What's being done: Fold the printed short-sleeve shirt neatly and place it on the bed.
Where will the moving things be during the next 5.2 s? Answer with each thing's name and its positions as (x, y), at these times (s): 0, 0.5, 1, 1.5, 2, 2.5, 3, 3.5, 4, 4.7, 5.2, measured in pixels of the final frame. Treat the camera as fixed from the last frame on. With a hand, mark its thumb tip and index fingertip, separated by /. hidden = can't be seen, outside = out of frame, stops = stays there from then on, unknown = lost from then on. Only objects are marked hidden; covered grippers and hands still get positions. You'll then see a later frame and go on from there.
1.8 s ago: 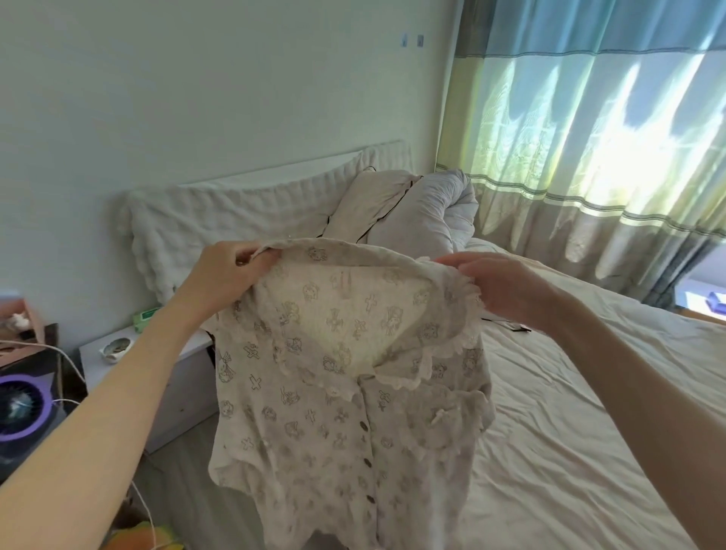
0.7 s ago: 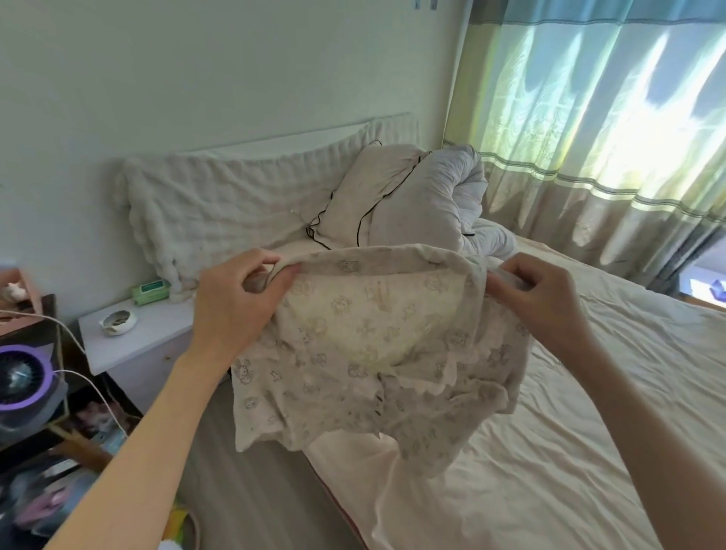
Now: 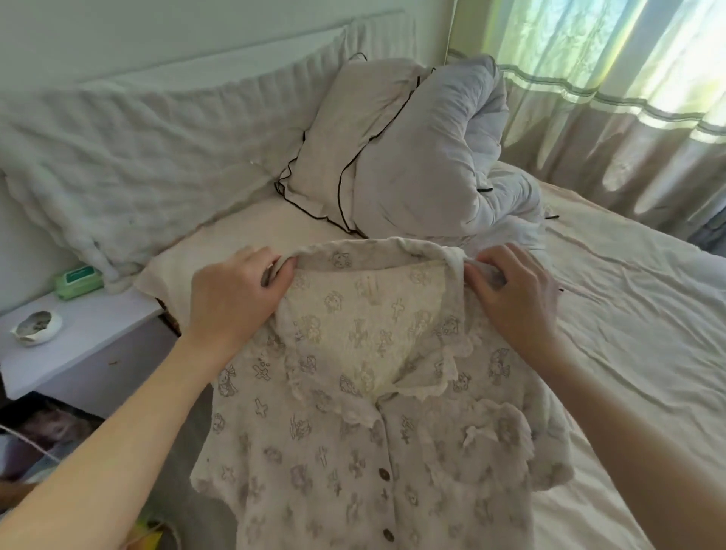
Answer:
printed button-up pajama shirt: (383, 482) (368, 387) (370, 401) (372, 403) (352, 385) (359, 397) (349, 393) (359, 397) (367, 402) (370, 420) (371, 414)
left hand: (290, 253)/(268, 276) (329, 268)/(317, 278) (337, 293)/(325, 293) (276, 335)/(277, 337) (242, 371)/(243, 363) (258, 360)/(259, 353) (225, 337)/(219, 342) (277, 410)/(278, 407) (290, 502)/(289, 497) outside outside/(409, 517)
right hand: (464, 260)/(481, 267) (399, 276)/(406, 280) (398, 296)/(399, 296) (351, 345)/(354, 331) (309, 393)/(318, 371) (318, 407)/(327, 386) (317, 410)/(327, 388) (312, 432)/(319, 407) (412, 493)/(421, 475) outside (493, 510)/(495, 511)

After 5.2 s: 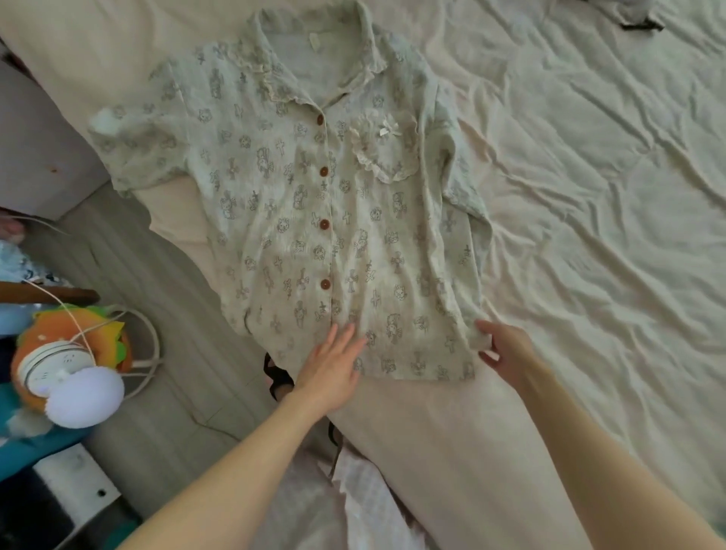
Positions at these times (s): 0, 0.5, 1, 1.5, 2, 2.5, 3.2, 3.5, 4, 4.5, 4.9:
printed button-up pajama shirt: (324, 204) (341, 189) (332, 194) (348, 188) (330, 194) (332, 197) (333, 197) (337, 192) (332, 193) (332, 198) (333, 199)
left hand: (356, 364)/(366, 326) (399, 244)/(410, 263) (429, 322)/(404, 280) (322, 226)/(331, 217) (357, 207)/(343, 191) (288, 134)/(289, 137) (391, 47)/(394, 47) (427, 109)/(410, 99) (394, 68)/(388, 86) (422, 71)/(429, 69) (391, 62)/(408, 57)
right hand: (474, 324)/(476, 325) (445, 295)/(437, 290) (473, 288)/(453, 297) (482, 299)/(469, 303) (403, 241)/(421, 228) (467, 245)/(461, 250) (450, 166)/(443, 155) (429, 142)/(418, 141) (428, 159)/(433, 154) (442, 151)/(441, 146) (453, 153)/(451, 142)

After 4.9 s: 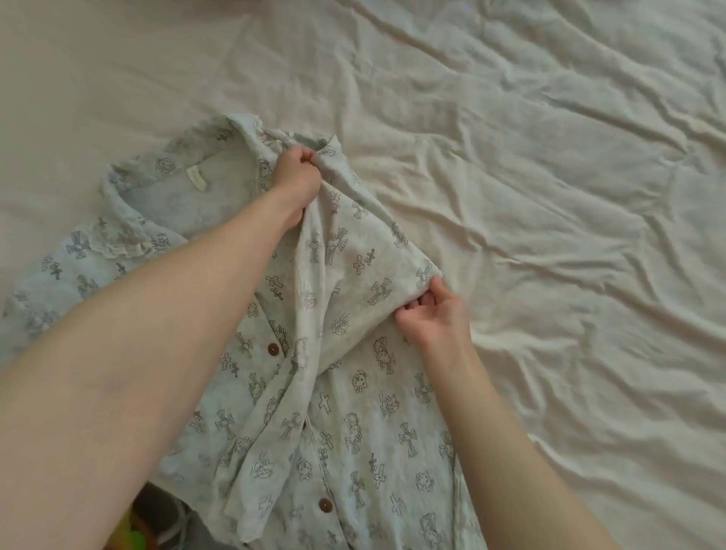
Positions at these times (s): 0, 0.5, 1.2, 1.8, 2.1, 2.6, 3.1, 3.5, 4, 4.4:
printed button-up pajama shirt: (292, 388) (299, 380) (280, 388) (261, 404) (258, 412) (270, 427) (246, 415) (235, 402) (131, 445) (222, 433)
left hand: (299, 171)/(319, 155) (339, 316)/(295, 287) (248, 363)/(245, 369) (182, 498)/(188, 484) (166, 506)/(153, 505) (162, 535)/(155, 518) (8, 432)/(14, 409) outside outside (146, 424)/(150, 379)
right hand: (423, 270)/(415, 261) (371, 302)/(364, 306) (275, 365)/(275, 375) (252, 474)/(259, 484) (264, 496)/(264, 506) (273, 499)/(278, 481) (93, 431)/(85, 375) (119, 413)/(110, 362) (89, 413)/(113, 373) (275, 450)/(290, 422)

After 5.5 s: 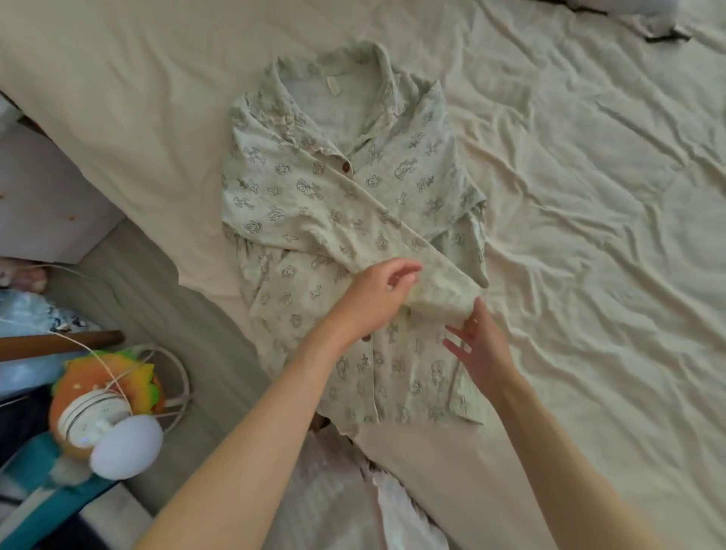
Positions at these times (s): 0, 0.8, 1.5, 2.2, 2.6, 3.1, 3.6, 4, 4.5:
printed button-up pajama shirt: (357, 252) (366, 251) (363, 251) (362, 246) (335, 234) (330, 229) (341, 236) (354, 243) (353, 248)
left hand: (416, 276)/(426, 261) (358, 329)/(369, 323) (340, 311)/(343, 302) (265, 239)/(265, 233) (237, 227)/(236, 230) (208, 214)/(209, 225) (221, 206)/(218, 211) (265, 307)/(263, 305) (270, 416)/(271, 413)
right hand: (475, 297)/(454, 300) (497, 334)/(500, 358) (485, 323)/(487, 331) (299, 141)/(312, 135) (247, 112)/(256, 119) (219, 101)/(229, 98) (291, 197)/(295, 173) (352, 260)/(363, 230) (473, 358)/(482, 331)

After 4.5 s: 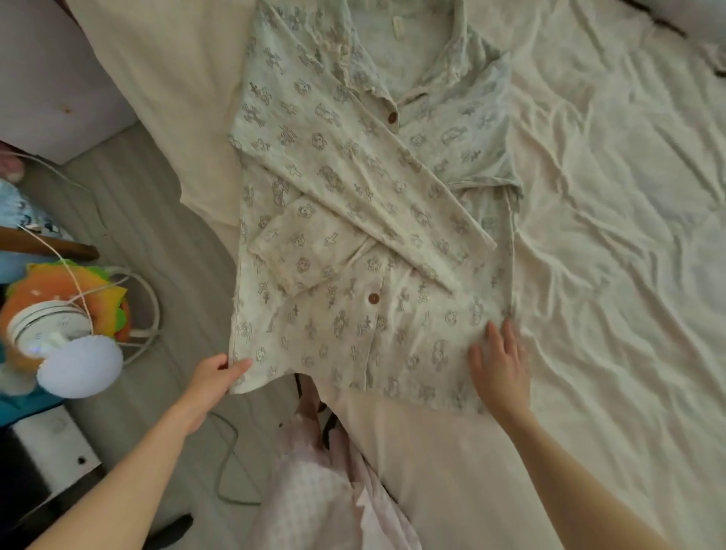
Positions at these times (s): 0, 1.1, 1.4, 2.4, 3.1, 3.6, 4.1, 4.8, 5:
printed button-up pajama shirt: (380, 204) (384, 213) (383, 213) (385, 209) (380, 230) (396, 207) (392, 106) (385, 94) (384, 103)
left hand: (251, 361)/(252, 358) (354, 294)/(382, 256) (369, 294)/(391, 268) (273, 325)/(267, 319) (214, 385)/(213, 380) (181, 228)/(184, 228) outside (233, 107)/(209, 103) (241, 151)/(257, 165)
right hand: (476, 346)/(490, 323) (498, 220)/(491, 237) (484, 289)/(478, 283) (487, 360)/(517, 350) (488, 401)/(495, 395) (582, 298)/(591, 303) outside/(580, 1) (479, 143)/(492, 129) (494, 190)/(521, 187)

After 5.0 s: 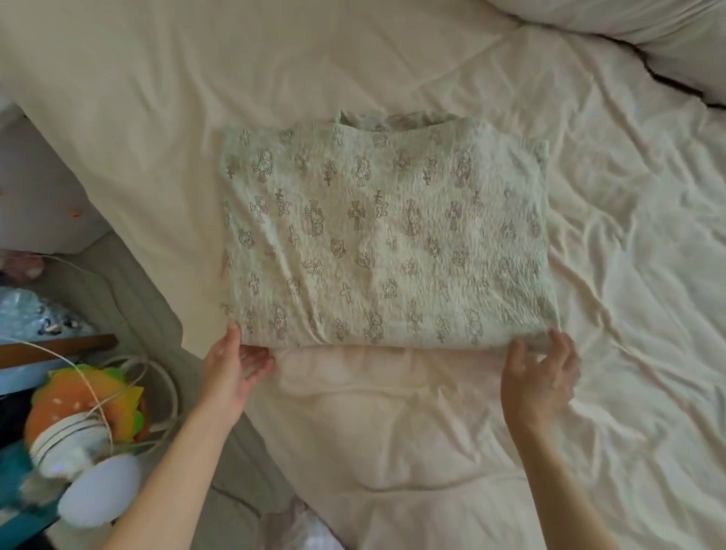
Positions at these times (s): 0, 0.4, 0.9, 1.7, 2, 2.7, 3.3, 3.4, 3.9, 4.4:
printed button-up pajama shirt: (388, 238) (386, 239) (385, 238) (475, 225) (477, 241) (476, 238) (473, 271) (466, 308) (461, 299) (449, 294)
left hand: (235, 319)/(253, 327) (230, 323)/(232, 321) (246, 324)/(253, 330) (461, 338)/(455, 289) (409, 335)/(443, 285) (395, 359)/(433, 312) (396, 355)/(434, 320) (397, 389)/(429, 356) (408, 251)/(384, 226) (447, 297)/(454, 254)
right hand: (519, 342)/(552, 334) (551, 321)/(543, 323) (465, 340)/(485, 307) (564, 280)/(542, 282) (566, 318)/(574, 320) (540, 329)/(538, 337) (521, 379)/(521, 374) (523, 417)/(523, 412) (620, 316)/(598, 312) (470, 294)/(487, 260)

